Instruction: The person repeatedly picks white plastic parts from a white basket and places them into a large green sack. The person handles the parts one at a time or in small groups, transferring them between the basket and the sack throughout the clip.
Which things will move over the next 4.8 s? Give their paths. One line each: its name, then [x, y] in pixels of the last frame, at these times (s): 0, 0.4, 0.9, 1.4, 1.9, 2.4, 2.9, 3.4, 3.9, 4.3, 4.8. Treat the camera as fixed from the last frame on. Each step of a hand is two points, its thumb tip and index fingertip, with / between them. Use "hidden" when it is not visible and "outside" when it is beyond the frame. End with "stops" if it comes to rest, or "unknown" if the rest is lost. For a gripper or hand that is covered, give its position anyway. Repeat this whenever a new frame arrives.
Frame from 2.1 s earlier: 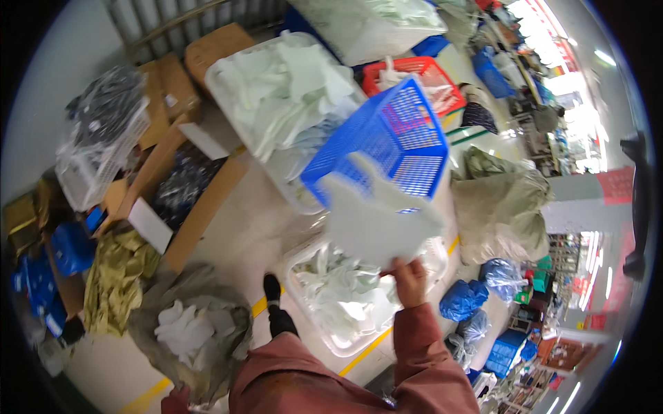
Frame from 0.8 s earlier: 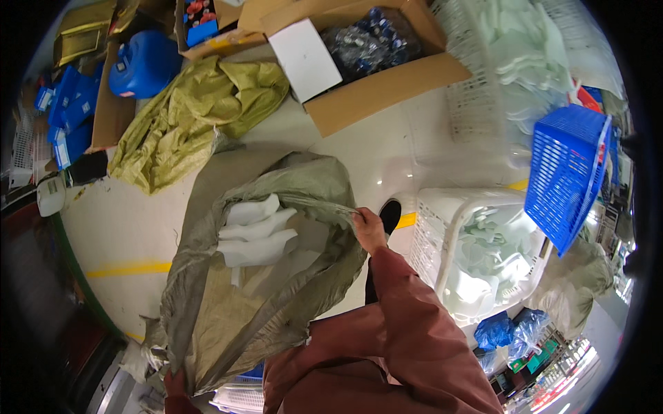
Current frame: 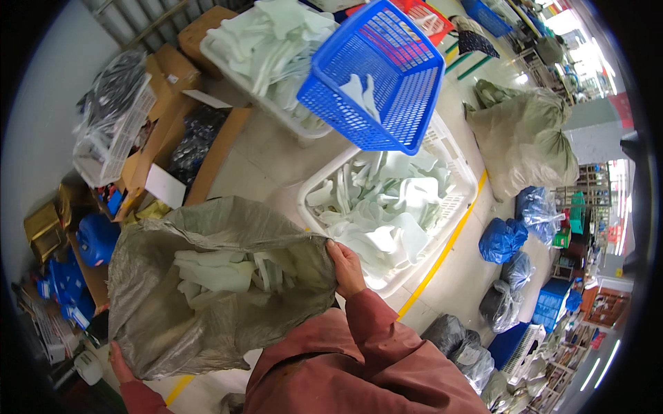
large green woven sack: [220, 285] [241, 261] [257, 245] [252, 243] [266, 237] stops
small stack of white foam cutouts: hidden hidden hidden [387, 243] [387, 243] [382, 243] [389, 242] [372, 252] [367, 258] [364, 258] [363, 262]
pale green foam cutouts: hidden hidden hidden hidden hidden [428, 217] [431, 217] [427, 221] [445, 216] [425, 213] [426, 201]
left hand: [111, 341]/[122, 334] [151, 286]/[149, 290] [234, 276]/[234, 263] [263, 221]/[261, 223] [372, 251]/[362, 237] [382, 241]/[361, 236] [398, 248]/[379, 239] [376, 262]/[369, 255] [366, 264]/[359, 254] [363, 267]/[356, 258] [359, 271]/[353, 261]
right hand: [331, 244]/[319, 245] [325, 237]/[329, 232] [329, 242]/[327, 238] [372, 253]/[373, 248] [437, 234]/[441, 228] [417, 240]/[421, 229] [420, 234]/[425, 238] [410, 246]/[413, 238] [425, 251]/[429, 246] [426, 245]/[422, 247] [419, 242]/[421, 243]

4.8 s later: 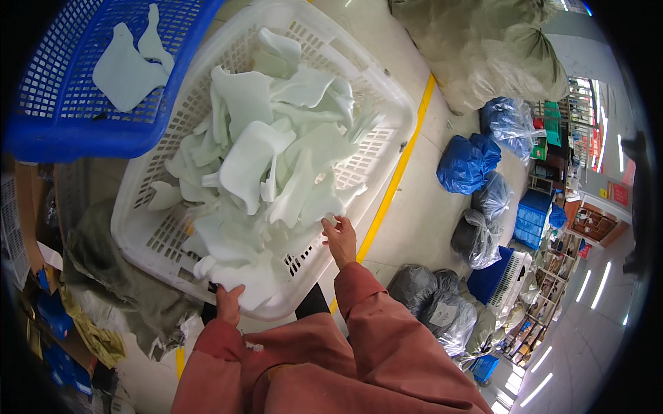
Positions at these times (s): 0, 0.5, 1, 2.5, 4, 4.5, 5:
small stack of white foam cutouts: [243, 275] [243, 278] [241, 279] [236, 276] [231, 281] [225, 302] [191, 325]
pale green foam cutout: hidden hidden [315, 178] outside [138, 59] stops
left hand: [242, 288]/[235, 271] [242, 288]/[234, 272] [240, 290]/[233, 274] [238, 290]/[232, 272] [227, 316]/[220, 302] [212, 341]/[196, 318] [192, 370]/[167, 344]
right hand: [325, 222]/[333, 216] [311, 212]/[316, 203] [312, 197]/[310, 176] [251, 112]/[181, 97] [273, 259]/[269, 246] [244, 271]/[238, 258] [204, 310]/[192, 273]

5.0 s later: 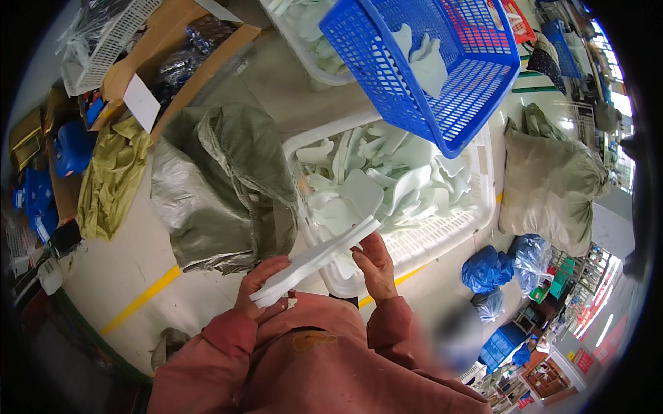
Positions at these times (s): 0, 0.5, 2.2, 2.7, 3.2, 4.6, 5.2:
large green woven sack: [225, 189] [225, 189] [217, 180] [197, 190] [225, 191] [212, 153] [207, 171]
small stack of white foam cutouts: [314, 262] [303, 293] [215, 250] [225, 219] [212, 160] stops
flat white foam cutout: hidden [349, 245] [412, 48] stops
left hand: [287, 299]/[288, 265] [294, 289]/[298, 267] [222, 270]/[222, 246] [232, 232]/[237, 215] [173, 228]/[157, 216] [193, 171]/[180, 136] [159, 158]/[168, 158]
right hand: [356, 255]/[362, 226] [387, 256]/[385, 245] [292, 190]/[293, 183] [294, 187]/[271, 185] [319, 168]/[292, 168] [327, 118]/[311, 126] [322, 91]/[321, 77]

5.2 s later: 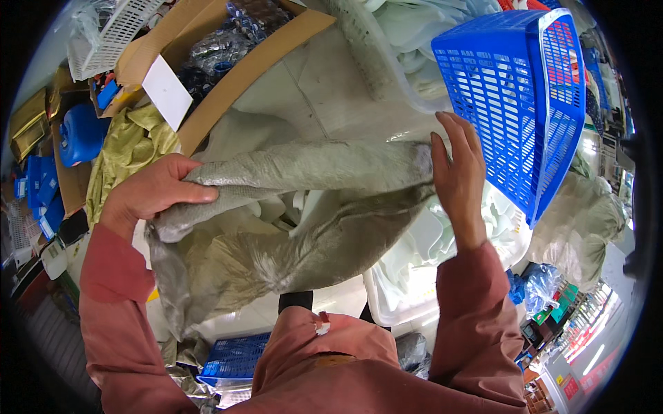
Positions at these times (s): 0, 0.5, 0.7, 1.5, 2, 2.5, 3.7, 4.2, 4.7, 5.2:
large green woven sack: [285, 223] [269, 188] [259, 185] [289, 185] [273, 193] [291, 197] [287, 210] stops
pair of white foam cutouts: hidden hidden hidden hidden hidden hidden [414, 214] [381, 228] [399, 245] [421, 273]
left hand: [207, 195]/[216, 189] [160, 71]/[182, 71] [161, 60]/[175, 63] [236, 275]/[231, 266] [192, 232]/[186, 238] [279, 241]/[282, 223] [420, 246]/[408, 219] [383, 242]/[379, 233] [383, 270]/[379, 256] [398, 298]/[401, 281]
right hand: [441, 138]/[443, 120] [303, 262]/[286, 237] [326, 258]/[319, 243] [376, 217]/[392, 190] [377, 198]/[384, 188] [321, 271]/[320, 261] [450, 261]/[452, 263] [454, 255]/[458, 258] [430, 284]/[429, 274] [421, 288]/[427, 265]

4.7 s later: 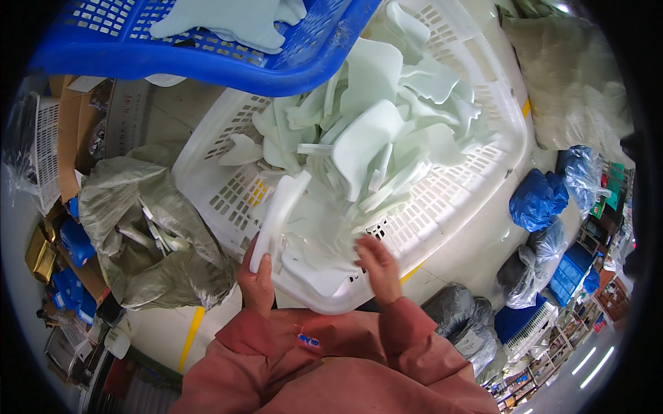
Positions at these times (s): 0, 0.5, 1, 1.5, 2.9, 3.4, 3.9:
pair of white foam cutouts: [278, 219] [303, 244] [267, 248] [130, 248] [148, 221] stops
large bunch of white foam cutouts: hidden hidden hidden [313, 224] [425, 237] [430, 254] [423, 261]
left hand: [265, 257]/[260, 242] [278, 291]/[274, 268] [252, 294]/[252, 274] [161, 301]/[174, 287] [419, 285]/[435, 260] [424, 310]/[446, 290] [429, 325]/[453, 309]
right hand: [360, 251]/[360, 236] [298, 272]/[318, 232] [290, 276]/[292, 249] [370, 256]/[369, 244] [431, 249]/[427, 237] [429, 280]/[425, 269] [425, 293]/[421, 283]

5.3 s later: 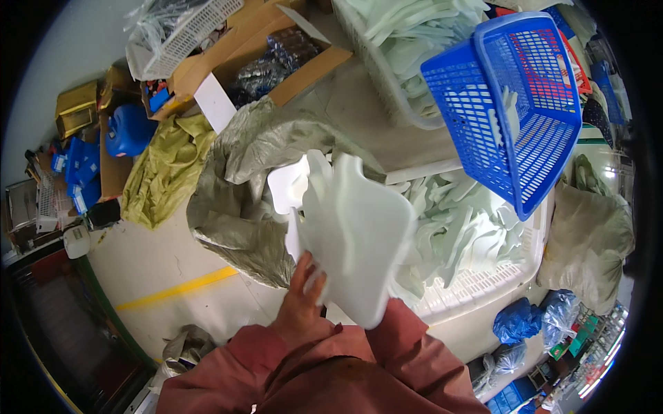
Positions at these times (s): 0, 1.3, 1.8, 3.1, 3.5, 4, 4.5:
large bunch of white foam cutouts: [352, 233] [289, 195] [285, 196] [285, 196] [285, 196] [288, 201] [289, 200]
small white foam cutout: hidden [325, 233] [325, 233] [322, 232] [317, 233] [345, 198] [346, 199]
left hand: [325, 299]/[324, 271] [275, 210]/[276, 186] [252, 222]/[257, 214] [299, 241]/[297, 226] [310, 250]/[306, 230] [305, 251]/[305, 234] [308, 250]/[309, 236]
right hand: [339, 255]/[333, 243] [342, 260]/[343, 245] [345, 258]/[347, 246] [330, 237]/[330, 227] [306, 213]/[320, 202] [350, 218]/[352, 219] [354, 223]/[354, 224]

